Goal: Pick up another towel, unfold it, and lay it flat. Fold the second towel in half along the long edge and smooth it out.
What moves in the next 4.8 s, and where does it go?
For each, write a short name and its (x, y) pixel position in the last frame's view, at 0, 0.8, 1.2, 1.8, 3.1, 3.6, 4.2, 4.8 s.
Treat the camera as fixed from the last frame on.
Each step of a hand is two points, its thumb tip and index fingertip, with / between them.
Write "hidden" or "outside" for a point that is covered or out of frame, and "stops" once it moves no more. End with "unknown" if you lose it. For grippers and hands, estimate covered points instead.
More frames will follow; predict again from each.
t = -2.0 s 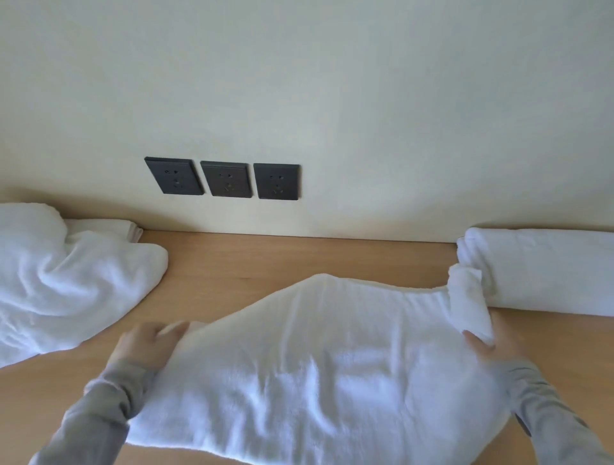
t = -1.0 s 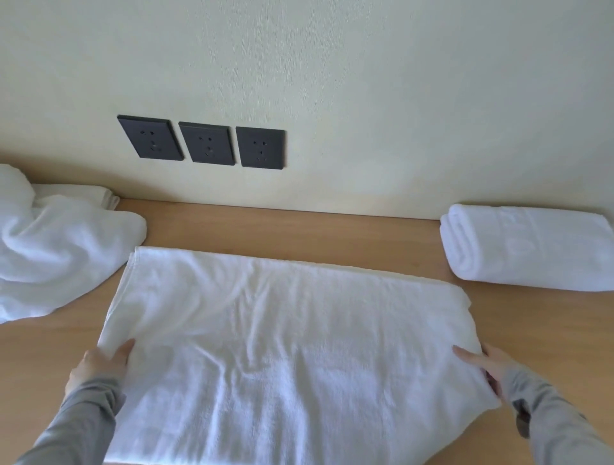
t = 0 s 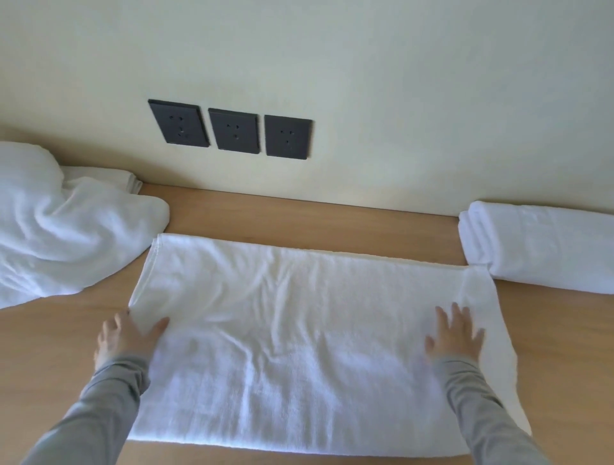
white towel: (321, 340) (321, 340) (298, 323) (250, 327) (262, 331) (250, 331) (249, 332) (252, 336)
left hand: (165, 320)/(125, 318) (161, 284)/(143, 270) (159, 259)/(153, 245) (156, 245)/(154, 241) (166, 253)/(155, 256) (162, 237)/(157, 233) (157, 246)/(153, 233) (153, 244)/(149, 241)
right hand: (427, 331)/(438, 303) (200, 266)/(205, 242) (170, 240)/(172, 237) (163, 237)/(161, 238) (173, 246)/(170, 242) (163, 240)/(158, 235) stops

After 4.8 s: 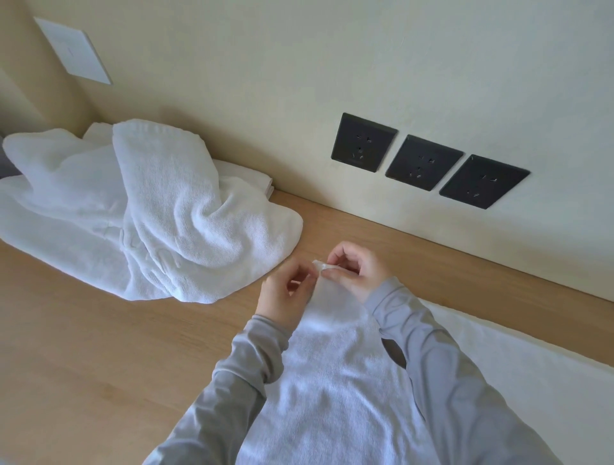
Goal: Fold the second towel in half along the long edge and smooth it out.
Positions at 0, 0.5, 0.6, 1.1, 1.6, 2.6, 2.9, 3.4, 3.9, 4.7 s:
white towel: (398, 412) (399, 413) (401, 414) (418, 415) (422, 424) (445, 406) (447, 412) (456, 420) (558, 419) hidden
left hand: (312, 277)/(317, 276) (310, 310)/(307, 300) (315, 311)/(311, 300) (297, 346)/(292, 344) (261, 402)/(257, 407) (240, 407)/(236, 413) (236, 407)/(226, 413) (225, 392)/(211, 414) (307, 215)/(266, 251) unknown
right hand: (320, 271)/(329, 267) (318, 267)/(327, 264) (318, 268)/(327, 265) (327, 265)/(337, 264) (335, 254)/(344, 254) (380, 221)/(391, 222) (382, 220)/(395, 221) (402, 211)/(414, 215) outside unknown

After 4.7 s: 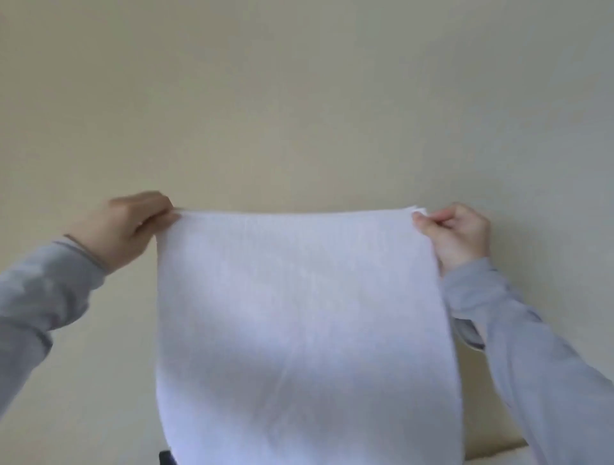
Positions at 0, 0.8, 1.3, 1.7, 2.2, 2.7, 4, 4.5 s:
white towel: (309, 383) (325, 377) (360, 352) (363, 360) (453, 361) (504, 451) outside outside
left hand: (171, 205)/(164, 214) (208, 228)/(213, 232) (224, 191)/(222, 193) (245, 198)/(245, 201) (374, 210)/(367, 211) (360, 381)/(354, 373) outside outside
right hand: (417, 209)/(439, 214) (444, 218)/(443, 208) (491, 178)/(501, 168) (496, 187)/(504, 175) (588, 182)/(599, 171) (486, 232)/(481, 223) outside outside

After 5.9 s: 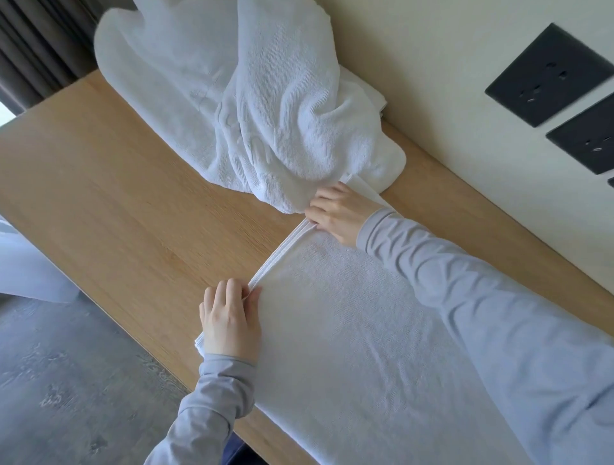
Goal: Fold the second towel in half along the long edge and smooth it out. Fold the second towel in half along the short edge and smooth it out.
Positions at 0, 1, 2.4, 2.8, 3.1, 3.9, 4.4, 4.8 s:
white towel: (436, 383) (455, 402) (455, 402) (455, 402) (455, 402) (455, 402) (447, 404) (457, 409)
left hand: (252, 285)/(246, 302) (299, 307)/(277, 268) (397, 357)/(369, 307) (447, 399)/(426, 351) (447, 398)/(429, 349) outside/(555, 450) outside/(535, 438) outside/(543, 440)
right hand: (320, 220)/(322, 219) (351, 249)/(352, 219) (529, 358)/(549, 325) (514, 418)/(506, 376) (578, 385)/(580, 348) outside outside outside

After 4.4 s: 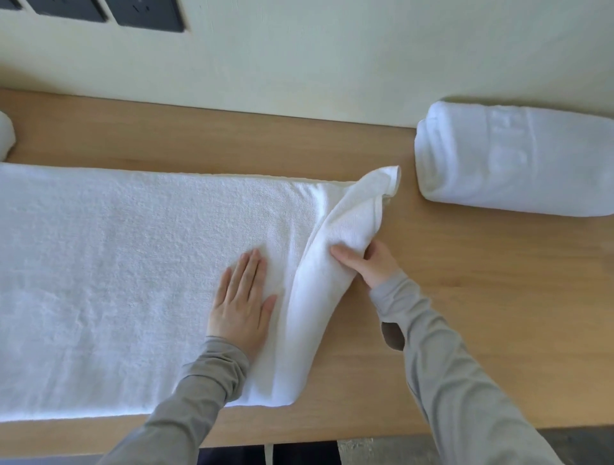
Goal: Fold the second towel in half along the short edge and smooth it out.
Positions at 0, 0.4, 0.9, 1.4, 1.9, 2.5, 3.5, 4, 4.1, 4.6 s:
white towel: (129, 292) (151, 289) (164, 288) (175, 281) (185, 278) (188, 275) (174, 279) stops
left hand: (272, 285)/(258, 263) (273, 290)/(259, 261) (271, 290)/(258, 258) (272, 237)/(264, 218) (294, 192)/(288, 182) (285, 177)/(277, 177) (241, 243)/(217, 214) stops
right hand: (325, 251)/(333, 234) (403, 337)/(414, 335) (413, 358)/(421, 366) (425, 263)/(427, 249) (383, 196)/(385, 190) (385, 189)/(399, 185) (405, 298)/(418, 289) (380, 301)/(393, 286) (277, 301)/(286, 271) (398, 315)/(422, 294)

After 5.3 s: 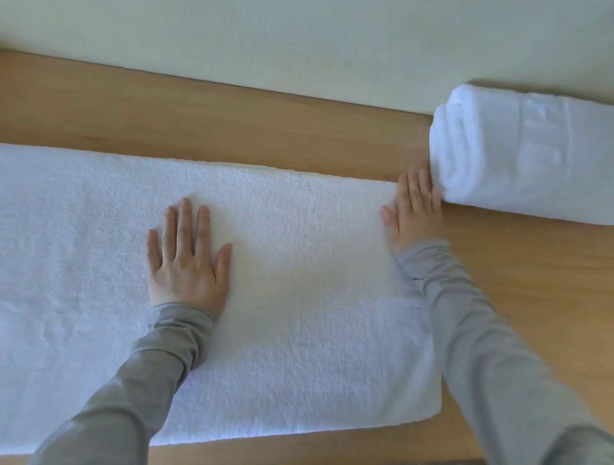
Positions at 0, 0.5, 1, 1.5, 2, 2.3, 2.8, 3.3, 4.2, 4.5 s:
white towel: (139, 292) (139, 292) (139, 292) (139, 292) (139, 292) (139, 292) (236, 326) (245, 359) outside outside
left hand: (223, 242)/(197, 207) (222, 242)/(198, 208) (222, 242)/(198, 209) (223, 243)/(197, 208) (215, 243)/(183, 210) (249, 324)/(200, 317) (372, 393)/(373, 406) (392, 416)/(365, 454) outside outside
right hand: (389, 202)/(411, 174) (360, 196)/(369, 171) (336, 349)/(340, 306) (365, 336)/(373, 298) (365, 219)/(361, 188) (387, 198)/(381, 172) (390, 205)/(386, 173) (401, 176)/(388, 163) outside outside

